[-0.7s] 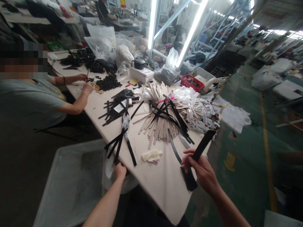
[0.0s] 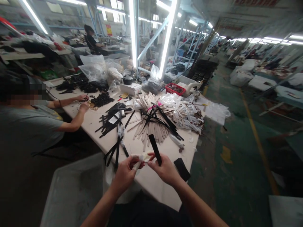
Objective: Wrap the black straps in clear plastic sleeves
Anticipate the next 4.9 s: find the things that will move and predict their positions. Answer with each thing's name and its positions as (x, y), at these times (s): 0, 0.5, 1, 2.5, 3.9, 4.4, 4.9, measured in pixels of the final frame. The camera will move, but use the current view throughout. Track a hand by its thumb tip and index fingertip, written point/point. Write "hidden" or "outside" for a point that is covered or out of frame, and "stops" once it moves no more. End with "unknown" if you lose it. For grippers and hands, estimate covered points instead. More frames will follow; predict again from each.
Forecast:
black strap: (160, 165) (180, 172) (182, 176) (179, 171) (164, 174) (172, 181) (177, 188)
clear plastic sleeve: (143, 161) (160, 167) (166, 168) (160, 164) (159, 151) (154, 151) (153, 150)
left hand: (142, 164)/(142, 160) (165, 167)/(162, 167) (172, 166)/(171, 169) (165, 168)/(162, 167) (162, 155)/(161, 151) (155, 151)/(159, 153) (157, 151)/(158, 152)
right hand: (149, 165)/(149, 157) (168, 168)/(168, 165) (173, 166)/(173, 165) (167, 160)/(165, 161) (165, 168)/(160, 165) (163, 158)/(163, 162) (170, 163)/(164, 174)

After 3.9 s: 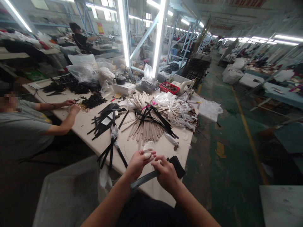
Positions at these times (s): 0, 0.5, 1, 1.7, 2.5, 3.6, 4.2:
black strap: (155, 173) (163, 180) (168, 186) (166, 189) (160, 180) (159, 185) (159, 184)
clear plastic sleeve: (150, 150) (145, 151) (144, 150) (145, 148) (145, 152) (149, 164) (145, 160)
left hand: (153, 155)/(152, 150) (146, 151)/(151, 152) (149, 150)/(149, 152) (147, 147)/(149, 148) (150, 155)/(152, 158) (149, 160)/(153, 161) (152, 164)/(153, 167)
right hand: (156, 167)/(151, 165) (154, 157)/(154, 161) (161, 162)/(156, 174) (157, 168)/(155, 186) (155, 168)/(153, 176) (152, 173)/(150, 180) (151, 174)/(151, 182)

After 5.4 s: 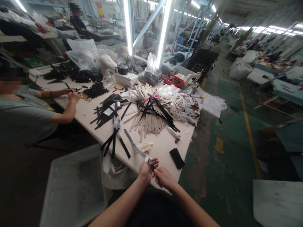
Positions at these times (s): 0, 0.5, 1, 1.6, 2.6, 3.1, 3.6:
black strap: (152, 168) (155, 164) (155, 170) (149, 151) (145, 146) (138, 151) (118, 128)
clear plastic sleeve: (141, 153) (146, 150) (146, 155) (149, 148) (145, 146) (134, 143) (120, 122)
left hand: (152, 161)/(154, 163) (153, 156)/(153, 156) (140, 141)/(142, 140) (150, 141)/(153, 140) (140, 132)/(140, 132) (139, 138)/(138, 139) (125, 124)/(121, 120)
right hand: (153, 168)/(153, 177) (156, 166)/(155, 173) (156, 175)/(155, 180) (146, 124)/(145, 126) (152, 160)/(154, 163) (144, 163)/(142, 168) (154, 144)/(153, 143)

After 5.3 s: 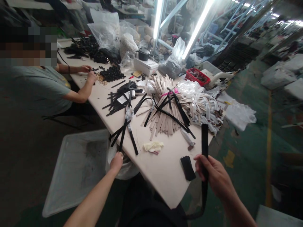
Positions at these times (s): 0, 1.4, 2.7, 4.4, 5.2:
black strap: (205, 186) (170, 178) (175, 163) (174, 165) (173, 177)
right hand: (201, 157)/(195, 159) (163, 170)/(164, 169) (176, 153)/(175, 154) (169, 157)/(169, 157) (168, 165)/(166, 164)

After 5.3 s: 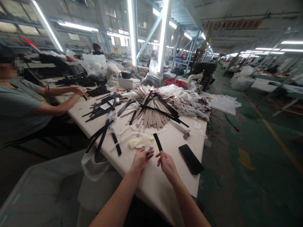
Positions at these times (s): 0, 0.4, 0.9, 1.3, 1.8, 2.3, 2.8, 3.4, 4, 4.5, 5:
black strap: (167, 168) (163, 183) (162, 184) (162, 184) (160, 183) (158, 173) (153, 171) (160, 179) (159, 180) (161, 183) (163, 189)
clear plastic sleeve: (149, 150) (147, 148) (147, 147) (146, 148) (147, 148) (148, 150) (131, 141) (141, 148) (142, 145) (145, 152) (148, 156)
left hand: (151, 148)/(151, 148) (147, 143)/(147, 145) (147, 142)/(148, 145) (146, 145)/(148, 146) (147, 146)/(149, 146) (148, 149)/(152, 154) (143, 151)/(147, 155) (149, 152)/(151, 154) (154, 159)/(159, 161) (153, 159)/(157, 162) (158, 164)/(161, 167)
right hand: (159, 153)/(156, 158) (155, 168)/(152, 172) (154, 169)/(151, 173) (154, 168)/(151, 173) (153, 169)/(150, 174) (150, 160)/(148, 167) (147, 166)/(146, 174) (151, 167)/(151, 175) (155, 171)/(154, 178) (158, 177)/(155, 185) (159, 181)/(155, 181)

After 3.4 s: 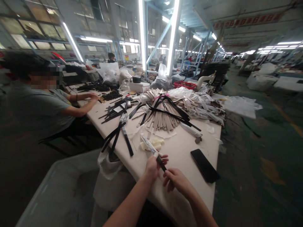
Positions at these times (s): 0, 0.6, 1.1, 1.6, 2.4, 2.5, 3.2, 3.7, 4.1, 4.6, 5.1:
black strap: (172, 181) (171, 182) (173, 185) (177, 191) (167, 180) (166, 179) (163, 178) (160, 174) (162, 174) (169, 180) (165, 180)
clear plastic sleeve: (152, 149) (153, 146) (157, 153) (160, 157) (152, 151) (154, 152) (148, 150) (152, 155) (154, 157) (158, 165) (164, 178)
left hand: (160, 153)/(162, 156) (165, 160)/(170, 163) (164, 160)/(169, 164) (171, 166)/(174, 169) (137, 129)/(137, 127) (143, 144)/(144, 146) (157, 160)/(159, 162) (160, 164)/(162, 166) (157, 157)/(158, 156) (139, 139)/(142, 137) (151, 135)/(152, 138)
right hand: (163, 169)/(163, 176) (166, 172)/(166, 180) (170, 180)/(167, 187) (173, 183)/(168, 182) (164, 173)/(163, 180) (164, 172)/(163, 179) (160, 176)/(158, 184) (160, 173)/(160, 184) (163, 174)/(161, 184) (178, 193)/(177, 203) (148, 129)/(147, 131)

